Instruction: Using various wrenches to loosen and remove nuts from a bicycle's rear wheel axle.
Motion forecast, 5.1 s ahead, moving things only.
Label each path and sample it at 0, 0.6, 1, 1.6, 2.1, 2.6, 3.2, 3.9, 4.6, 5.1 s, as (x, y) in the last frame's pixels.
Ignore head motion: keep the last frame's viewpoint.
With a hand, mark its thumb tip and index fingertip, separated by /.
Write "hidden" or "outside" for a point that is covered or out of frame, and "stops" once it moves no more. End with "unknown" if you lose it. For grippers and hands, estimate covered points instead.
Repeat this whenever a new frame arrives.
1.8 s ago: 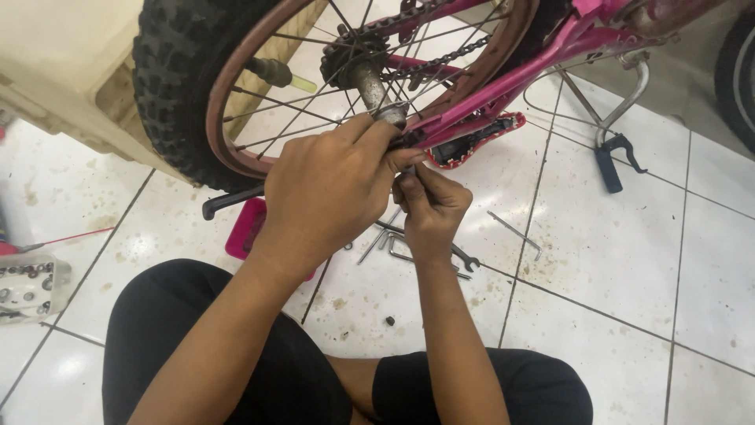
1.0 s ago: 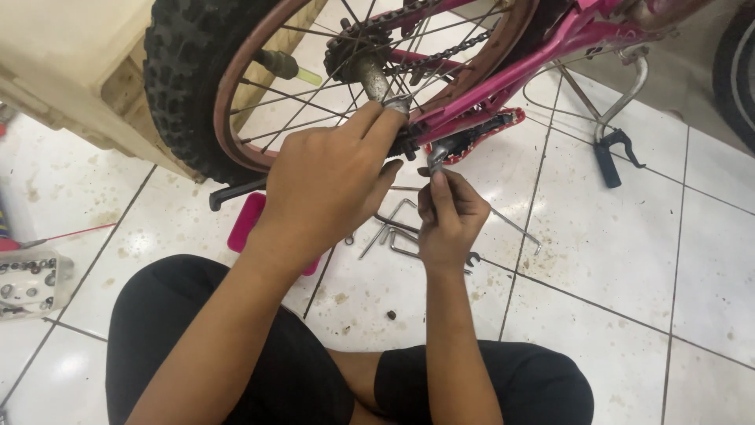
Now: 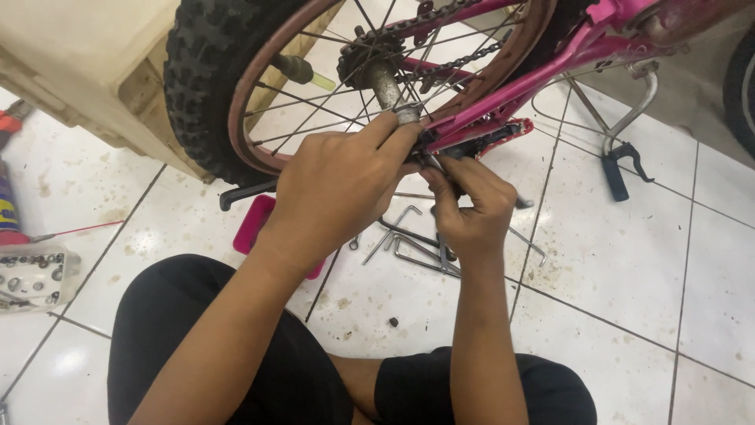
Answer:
silver double ring wrench: (474, 183) (453, 178) (417, 185) (403, 196) (510, 223) (481, 232) (454, 212) (485, 169) (452, 185) (399, 193)
left hand: (400, 158)/(402, 118) (371, 155)/(399, 118) (369, 158)/(400, 117) (381, 175)/(406, 116) (445, 254)/(442, 223) (432, 235)/(432, 246) (405, 170)/(405, 123) (390, 167)/(385, 140) (377, 160)/(379, 138) (376, 161)/(377, 140)
right hand: (423, 171)/(430, 163) (420, 171)/(420, 164) (407, 175)/(404, 177) (409, 187)/(396, 193) (590, 196)/(570, 228) (551, 215)/(612, 216) (446, 218)/(443, 202) (460, 166)/(457, 161) (439, 173)/(433, 164) (397, 189)/(386, 180)

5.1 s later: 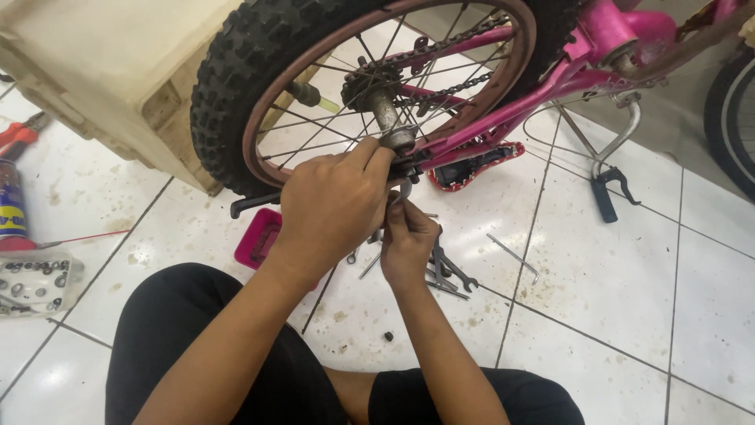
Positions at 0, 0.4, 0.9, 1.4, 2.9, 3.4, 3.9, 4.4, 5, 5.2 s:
silver double ring wrench: (398, 207) (418, 214) (473, 203) (506, 205) (454, 201) (476, 185) (479, 180) (453, 182) (445, 199) (454, 193)
left hand: (377, 176)/(378, 157) (380, 177)/(382, 154) (383, 172)/(390, 150) (449, 251)/(440, 216) (371, 168)/(385, 125) (380, 166)/(386, 145) (375, 162)/(385, 145) stops
right hand: (396, 203)/(385, 194) (427, 212)/(396, 203) (490, 175)/(460, 200) (546, 177)/(497, 194) (434, 197)/(437, 186) (436, 175)/(438, 171) (437, 175)/(435, 169) (432, 176)/(426, 173) (427, 186)/(423, 184) (430, 180)/(427, 179)

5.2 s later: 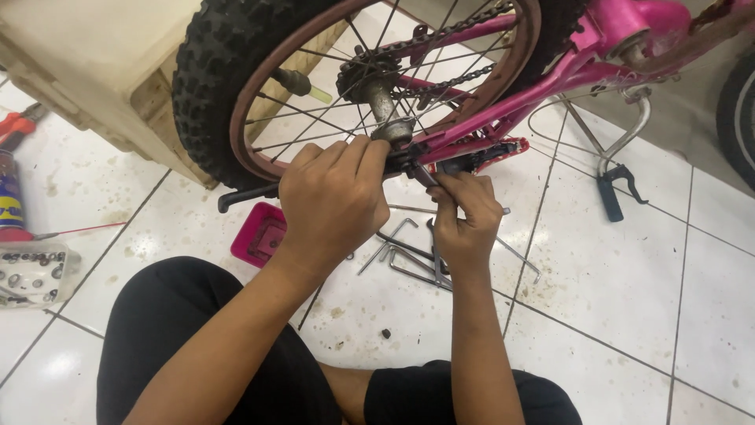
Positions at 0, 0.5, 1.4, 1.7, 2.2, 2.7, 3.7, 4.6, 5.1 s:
silver double ring wrench: (455, 192) (428, 196) (386, 194) (408, 211) (467, 197) (484, 171) hidden (434, 214) (479, 200)
left hand: (369, 157)/(383, 139) (371, 154)/(383, 138) (376, 190)/(384, 147) (374, 189)/(384, 147) (386, 190)/(380, 149) (382, 172)/(379, 146) (380, 180)/(381, 150) (370, 174)/(377, 141) (383, 180)/(380, 147)
right hand: (430, 180)/(427, 178) (418, 181)/(407, 183) (373, 195)/(363, 200) (415, 206)/(390, 213) (418, 180)/(431, 187) (418, 168)/(436, 175) (398, 184)/(372, 196) (433, 200)/(412, 230) (413, 181)/(431, 197)

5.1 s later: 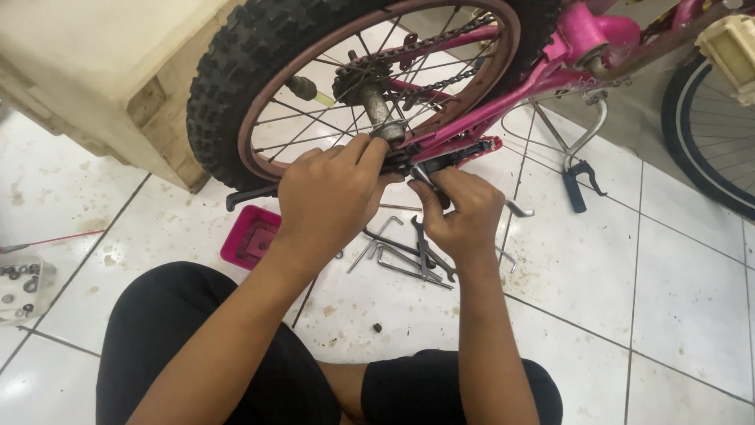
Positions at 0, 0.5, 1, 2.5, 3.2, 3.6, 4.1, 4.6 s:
silver double ring wrench: (468, 192) (478, 153) (402, 151) (450, 176) (455, 166) (438, 186) (391, 236) (380, 247)
left hand: (381, 176)/(379, 145) (362, 168)/(374, 143) (365, 174)/(373, 146) (375, 176)/(378, 139) (385, 165)/(384, 143) (376, 156)/(382, 141) (383, 158)/(381, 142) (370, 168)/(381, 144)
right hand: (408, 177)/(424, 191) (410, 165)/(424, 172) (403, 179)/(391, 194) (432, 190)/(410, 209) (433, 190)/(416, 206) (418, 200)/(409, 222) (378, 241)/(380, 248) (389, 213)/(390, 202)

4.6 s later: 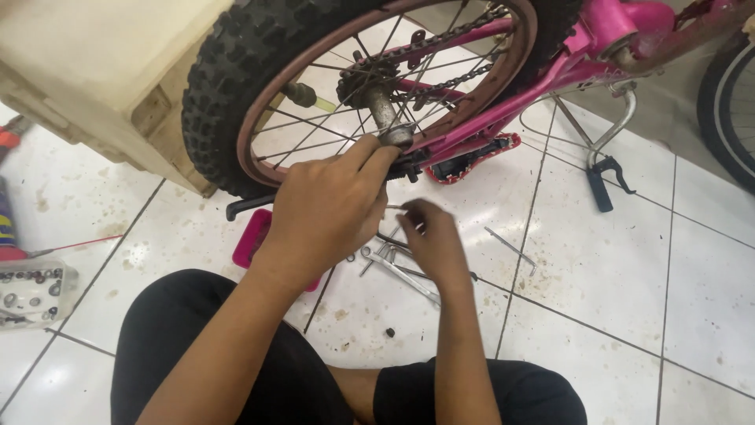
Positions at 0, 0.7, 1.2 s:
left hand: (376, 180)/(387, 155) (395, 200)/(396, 157) (398, 210)/(394, 160)
right hand: (400, 220)/(401, 208) (406, 179)/(430, 169) (409, 181)/(429, 176)

